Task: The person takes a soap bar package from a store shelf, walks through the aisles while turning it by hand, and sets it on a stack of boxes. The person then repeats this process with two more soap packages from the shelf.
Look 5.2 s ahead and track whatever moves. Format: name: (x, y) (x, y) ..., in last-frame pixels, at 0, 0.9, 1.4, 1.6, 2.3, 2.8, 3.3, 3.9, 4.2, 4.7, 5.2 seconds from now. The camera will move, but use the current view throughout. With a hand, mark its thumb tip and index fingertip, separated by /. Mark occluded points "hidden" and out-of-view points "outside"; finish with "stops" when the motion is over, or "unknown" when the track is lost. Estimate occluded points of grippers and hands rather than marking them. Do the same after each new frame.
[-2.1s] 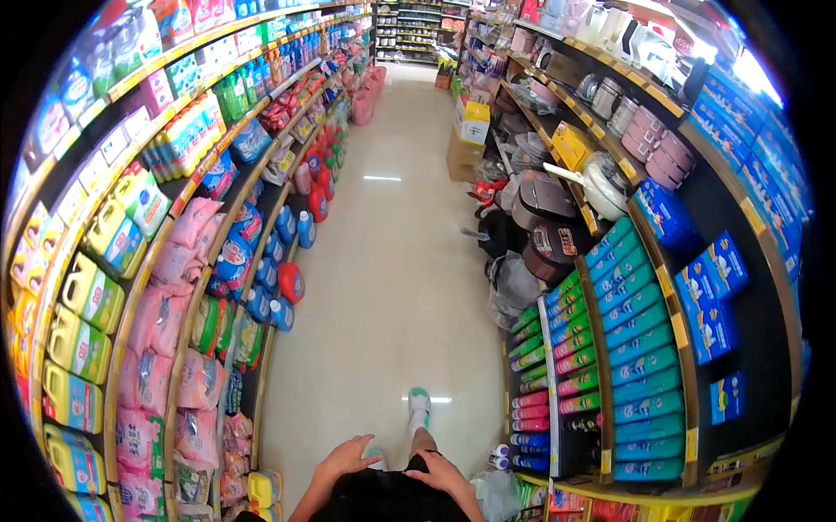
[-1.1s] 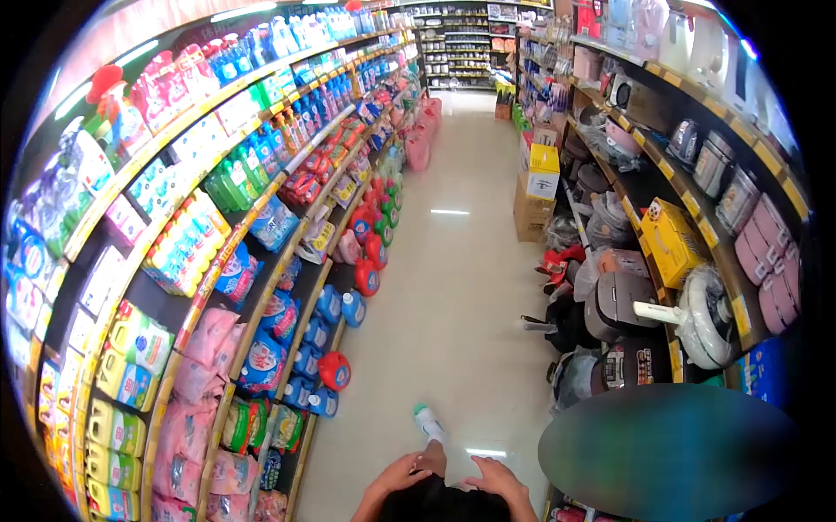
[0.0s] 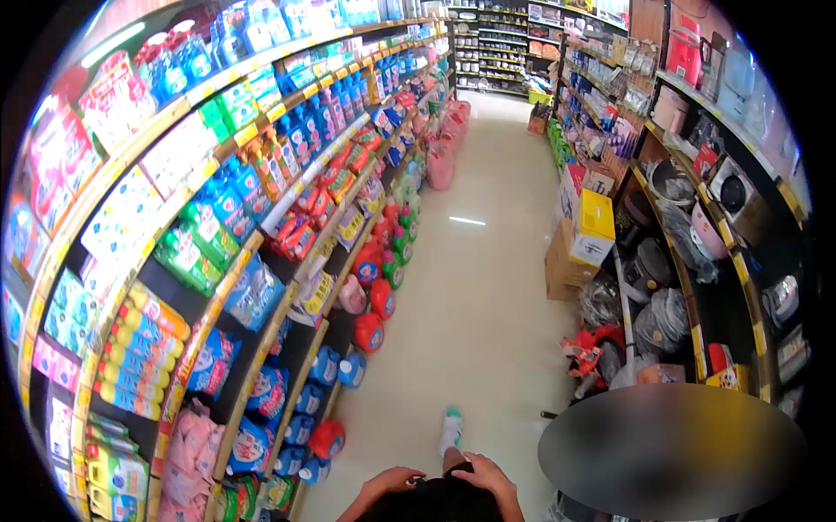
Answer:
left hand: (412, 489)/(425, 476) (465, 291)/(464, 290) (476, 227)/(481, 234) (471, 214)/(477, 224) (467, 164)/(479, 177) (463, 150)/(472, 160) (461, 125)/(468, 136) (424, 108)/(431, 112) (417, 108)/(417, 112) (434, 104)/(429, 103) (443, 102)/(438, 100)
right hand: (453, 474)/(464, 454) (484, 279)/(466, 289) (489, 217)/(473, 231) (485, 207)/(469, 221) (487, 162)/(473, 180) (488, 145)/(479, 161) (473, 124)/(466, 140) (436, 122)/(431, 136) (427, 123)/(427, 129) (423, 116)/(423, 116) (421, 116)/(418, 117)

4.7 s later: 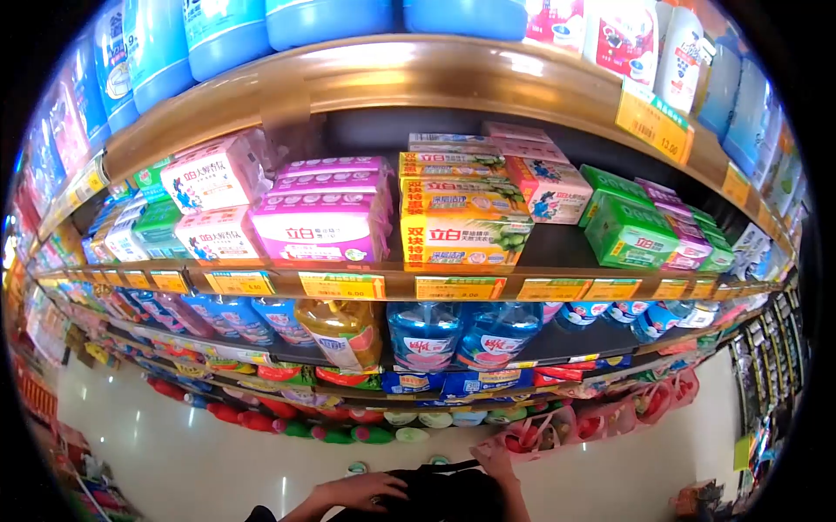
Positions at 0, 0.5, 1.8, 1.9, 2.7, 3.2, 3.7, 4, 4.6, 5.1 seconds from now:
orange and yellow soap bar package: (465, 230) (465, 230) (468, 228) (467, 227) (528, 321) (455, 426) (440, 415) (432, 420) (455, 414) (444, 417)
left hand: (386, 512)/(408, 496) outside/(432, 515) (441, 261)/(420, 176) (436, 263)/(420, 180) (520, 388)/(484, 270) (419, 432)/(419, 382) (425, 455)/(395, 391) (389, 439)/(395, 385) (457, 454)/(408, 397) (459, 456)/(399, 410)
right hand: (472, 451)/(483, 447) (470, 447)/(477, 436) (515, 261)/(526, 206) (516, 265)/(527, 207) (561, 353)/(625, 279) (486, 458)/(504, 382) (467, 447)/(496, 383) (459, 463)/(490, 393) (494, 432)/(478, 375) (474, 431)/(457, 381)

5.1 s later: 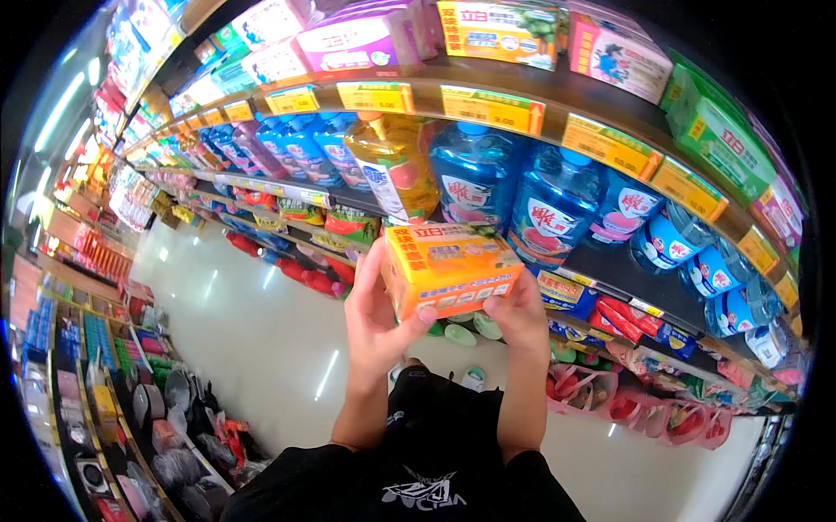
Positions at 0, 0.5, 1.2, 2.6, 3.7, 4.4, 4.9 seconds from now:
orange and yellow soap bar package: (451, 270) (400, 283) (271, 276) (237, 346) (215, 319) (167, 354) (163, 346)
left hand: (436, 310)/(395, 233) (399, 315)/(347, 255) (258, 309)/(226, 276) (225, 358)/(225, 356) (206, 327)/(215, 336) (163, 366)/(161, 363) (153, 357)/(153, 355)
right hand: (479, 302)/(486, 243) (442, 299)/(424, 251) (304, 293)/(310, 245) (247, 337)/(257, 333) (218, 309)/(223, 312) (174, 351)/(173, 339) (171, 343)/(178, 333)

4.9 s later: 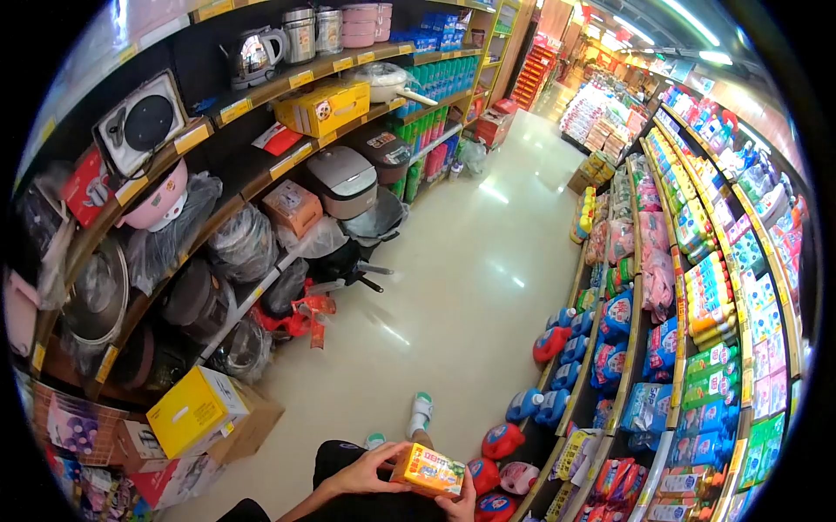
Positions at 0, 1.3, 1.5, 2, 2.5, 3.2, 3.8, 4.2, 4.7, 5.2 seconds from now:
orange and yellow soap bar package: (430, 471) (467, 407) (489, 377) (526, 311) (555, 252) (550, 224) (559, 210) (567, 206) (576, 200) (569, 204)
left hand: (407, 490)/(412, 444) (458, 411)/(451, 385) (483, 381)/(472, 357) (520, 316)/(511, 289) (551, 247)/(545, 230) (543, 225)/(537, 210) (555, 210)/(547, 197) (564, 204)/(557, 192) (572, 200)/(564, 189) (568, 201)/(557, 196)
right hand: (433, 495)/(452, 466) (474, 424)/(477, 409) (498, 391)/(498, 380) (536, 329)/(535, 314) (560, 270)/(563, 264) (559, 233)/(558, 230) (569, 218)/(566, 214) (575, 216)/(571, 214) (585, 206)/(582, 204) (580, 209)/(574, 209)

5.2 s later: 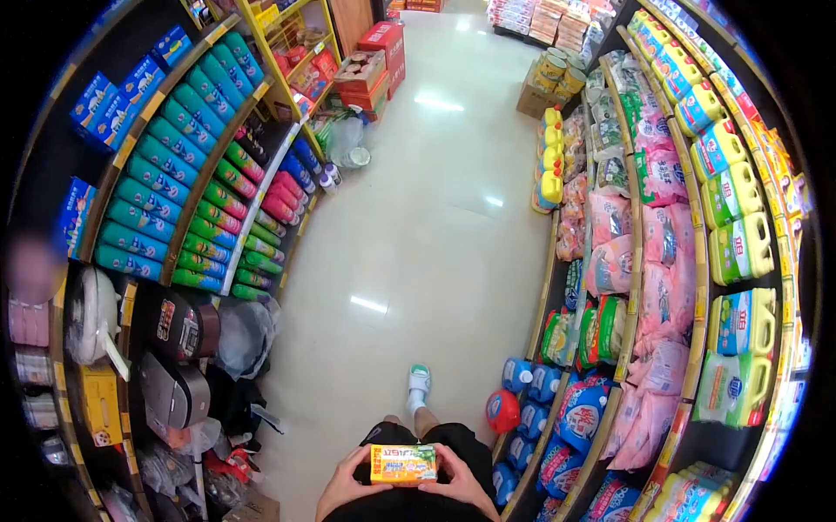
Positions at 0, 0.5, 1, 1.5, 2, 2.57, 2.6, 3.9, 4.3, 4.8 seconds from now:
orange and yellow soap bar package: (404, 465) (412, 439) (427, 382) (444, 275) (440, 182) (457, 118) (460, 114) (527, 47) (524, 17) outside
left hand: (388, 485)/(377, 449) (396, 463)/(378, 417) (410, 410)/(398, 358) (423, 293)/(408, 251) (421, 189)/(405, 165) (447, 122)/(431, 108) (449, 118)/(433, 104) (518, 42)/(514, 44) (514, 15)/(516, 11) outside
right hand: (421, 487)/(427, 448) (431, 463)/(436, 417) (445, 412)/(461, 362) (459, 304)/(477, 267) (458, 200)/(469, 179) (472, 126)/(477, 120) (474, 121)/(479, 117) (534, 46)/(544, 58) (531, 21)/(544, 23) outside

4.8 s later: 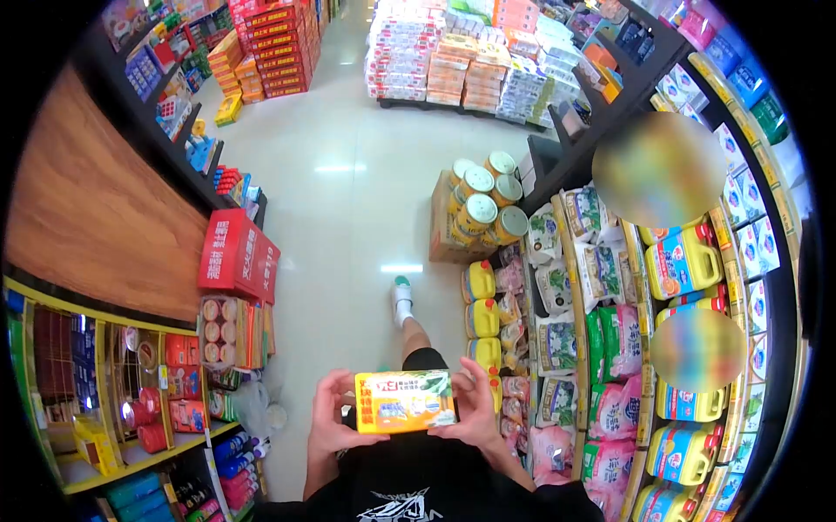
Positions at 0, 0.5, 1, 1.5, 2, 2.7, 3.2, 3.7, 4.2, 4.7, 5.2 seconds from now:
orange and yellow soap bar package: (405, 401) (361, 283) (370, 175) (341, 120) (287, 74) (285, 64) (294, 40) (288, 31) (265, 21) (266, 20) (285, 7)
left hand: (387, 435)/(347, 372) (350, 314)/(306, 255) (355, 192)/(328, 147) (324, 131)/(309, 101) (273, 83)/(263, 71) (274, 69)/(272, 67) (285, 40)/(282, 41) (283, 32)/(276, 34) (259, 21)/(255, 24) (260, 19)/(257, 23) (281, 7)/(276, 10)
right hand: (429, 436)/(460, 360) (388, 320)/(411, 256) (382, 205)/(411, 173) (350, 131)/(381, 118) (293, 82)/(318, 65) (289, 64)/(303, 60) (299, 41)/(304, 41) (295, 29)/(298, 31) (271, 17)/(274, 23) (271, 17)/(277, 19) (291, 4)/(294, 7)

